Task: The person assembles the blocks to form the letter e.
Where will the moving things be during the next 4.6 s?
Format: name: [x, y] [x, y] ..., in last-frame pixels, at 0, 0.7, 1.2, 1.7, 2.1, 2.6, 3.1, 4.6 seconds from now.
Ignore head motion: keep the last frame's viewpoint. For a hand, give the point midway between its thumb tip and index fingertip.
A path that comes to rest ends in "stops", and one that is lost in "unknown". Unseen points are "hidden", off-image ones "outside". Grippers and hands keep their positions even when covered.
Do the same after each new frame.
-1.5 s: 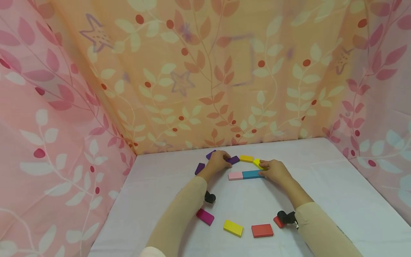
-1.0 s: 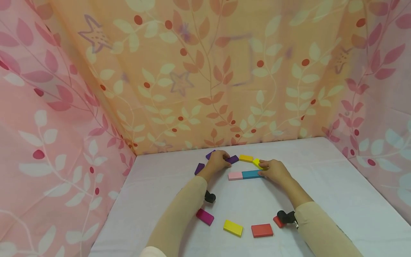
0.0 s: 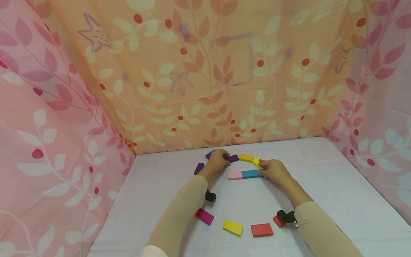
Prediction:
left hand: [230, 160] [230, 160] [227, 158] [208, 152] [208, 154] [209, 155] [211, 156] [212, 158]

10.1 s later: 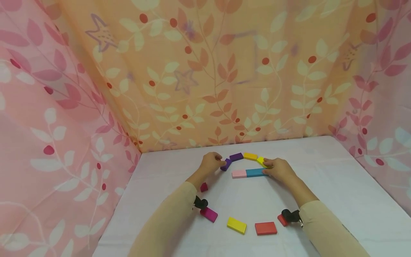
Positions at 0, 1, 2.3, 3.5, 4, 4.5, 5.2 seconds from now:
dark purple rectangular block: [202, 166] [204, 167] [204, 167] [205, 168] [211, 171] [217, 174] [220, 175]
left hand: [223, 161] [202, 161] [204, 167] [205, 168] [212, 172] [217, 175] [221, 177]

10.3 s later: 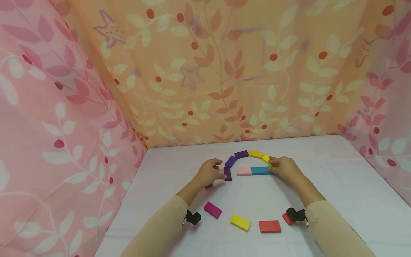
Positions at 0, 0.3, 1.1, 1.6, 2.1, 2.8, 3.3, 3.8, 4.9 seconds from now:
small magenta cube: [209, 186] [209, 186] [209, 186] [207, 183] [207, 183] [208, 182] [211, 177] [216, 173] [227, 169]
left hand: [224, 170] [218, 169] [207, 177] [207, 183] [207, 185] [207, 183] [210, 178] [215, 173] [228, 171]

